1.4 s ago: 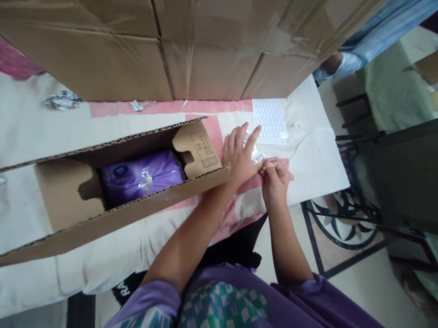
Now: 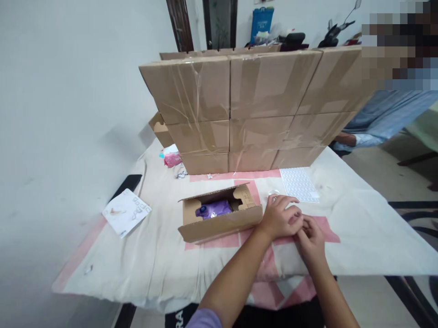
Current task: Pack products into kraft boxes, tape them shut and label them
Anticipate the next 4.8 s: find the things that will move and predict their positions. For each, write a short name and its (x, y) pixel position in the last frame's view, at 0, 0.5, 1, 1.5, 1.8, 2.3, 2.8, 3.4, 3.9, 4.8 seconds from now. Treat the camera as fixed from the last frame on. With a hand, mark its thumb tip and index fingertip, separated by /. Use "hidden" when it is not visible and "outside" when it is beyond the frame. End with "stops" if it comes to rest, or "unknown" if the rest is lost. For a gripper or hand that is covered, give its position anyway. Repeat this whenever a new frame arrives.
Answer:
piece of clear tape: hidden hidden hidden (218, 215) (219, 203) (220, 204) (220, 206) (223, 204) (223, 204) (221, 201)
left hand: (300, 217)/(299, 215) (337, 289)/(336, 284) (200, 302)/(210, 295) (211, 210)/(206, 219) (215, 204)/(214, 205) (221, 211)/(211, 208) (220, 207)/(209, 206) (223, 211)/(213, 209) (215, 210)/(211, 205) (216, 202)/(213, 191)
right hand: (294, 224)/(295, 218) (323, 225)/(323, 217) (229, 194)/(223, 185) (229, 205)/(225, 194) (234, 202)/(226, 201) (234, 202)/(227, 201) (234, 203)/(228, 202) (234, 203)/(228, 202) (234, 203)/(228, 203) (245, 207)/(243, 188)

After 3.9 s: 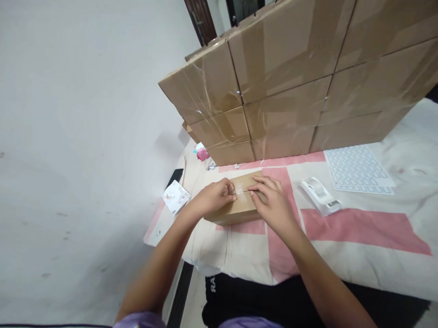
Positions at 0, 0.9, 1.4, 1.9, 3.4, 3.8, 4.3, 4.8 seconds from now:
kraft cardboard box: (236, 201) (240, 198) (233, 192) stops
sheet of blue-bordered labels: (357, 169) (357, 169) (357, 169) (345, 164) hidden (355, 165) (347, 166) (349, 165)
left hand: (235, 198)/(231, 194) (236, 190)/(233, 181) (261, 186)/(258, 172) (381, 209)/(371, 207) (418, 189)/(396, 197) (345, 169)/(349, 158) (335, 168)/(343, 162) (335, 166)/(345, 163)
right hand: (253, 192)/(247, 192) (264, 196)/(261, 177) (351, 158)/(391, 143) (331, 173)/(365, 147) unknown

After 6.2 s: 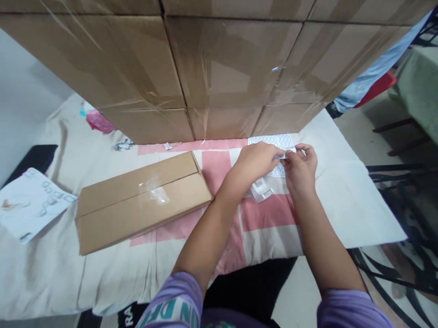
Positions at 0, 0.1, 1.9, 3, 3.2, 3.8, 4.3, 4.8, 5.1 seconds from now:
sheet of blue-bordered labels: (279, 150) (279, 149) hidden (287, 158) (283, 157) stops
small label sticker: hidden hidden (265, 110) (260, 101) (261, 100) (269, 104) (274, 107) (271, 104) (276, 114)
left hand: (275, 160)/(285, 160) (277, 161)/(285, 164) (256, 112)/(265, 112) (257, 105)/(260, 97) (257, 106)/(261, 97) (265, 107)/(269, 107) (267, 114)/(275, 110) (263, 109)/(270, 105) (271, 115)/(277, 116)

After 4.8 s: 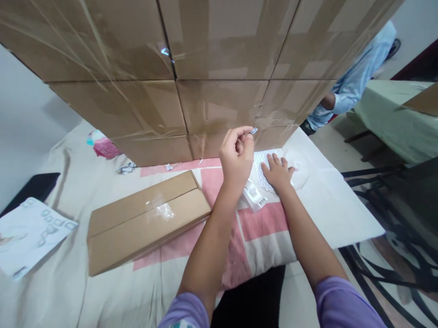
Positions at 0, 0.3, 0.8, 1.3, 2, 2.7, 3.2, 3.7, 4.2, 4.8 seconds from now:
kraft cardboard box: (147, 220) (147, 220) (147, 220) (147, 220) (173, 232) stops
small label sticker: (254, 131) (259, 137) (263, 157) hidden hidden hidden (209, 234) (209, 237) (222, 237) (210, 236)
left hand: (249, 135)/(253, 132) (255, 138)/(260, 139) (262, 141)/(265, 159) (220, 173)/(212, 165) (192, 209)/(191, 198) stops
right hand: (263, 162)/(268, 155) (265, 161)/(266, 152) (263, 161)/(262, 160) (275, 166)/(273, 169) (211, 233)/(209, 235) (209, 238)/(211, 237) (211, 239)/(212, 232) (217, 238)/(218, 240) (223, 240)/(226, 240) (212, 238)/(217, 236)

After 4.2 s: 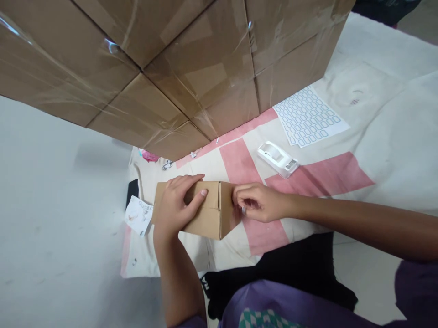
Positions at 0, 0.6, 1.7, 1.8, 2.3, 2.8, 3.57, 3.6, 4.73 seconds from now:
kraft cardboard box: (201, 209) (201, 209) (201, 208) (201, 208) (201, 207) (201, 208) (204, 210) (203, 210) (427, 22)
small label sticker: (244, 209) (234, 208) (232, 207) (233, 208) hidden hidden (233, 208) stops
left hand: (205, 189)/(206, 178) (205, 188)/(205, 179) (206, 188)/(206, 179) (206, 188)/(207, 179) (205, 188)/(206, 179) (206, 188)/(206, 179) (205, 188)/(206, 179) (205, 188)/(206, 179) (187, 223)/(190, 222)
right hand: (246, 211)/(247, 211) (236, 210)/(240, 208) (234, 211)/(238, 208) (233, 212)/(237, 208) (234, 207)/(236, 207) (234, 205)/(234, 207) (240, 209)/(230, 181) (239, 215)/(227, 181) (419, 68)/outside

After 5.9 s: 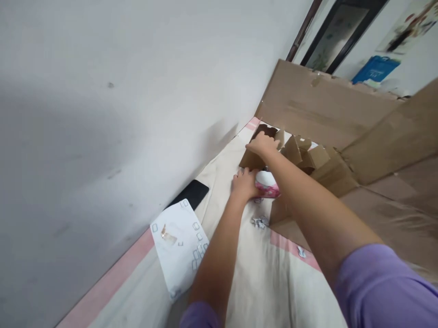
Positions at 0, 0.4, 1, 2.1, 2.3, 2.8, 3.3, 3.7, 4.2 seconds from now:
kraft cardboard box: (259, 149) (268, 127) (311, 157) hidden hidden hidden hidden hidden hidden
pink and white wipes pack: (267, 184) (258, 186) (216, 172) outside outside outside hidden outside outside
left hand: (263, 194)/(257, 171) (262, 192)/(247, 177) (231, 194)/(200, 172) unknown
right hand: (245, 148)/(258, 139) (244, 139)/(253, 137) (257, 193)/(261, 186) unknown

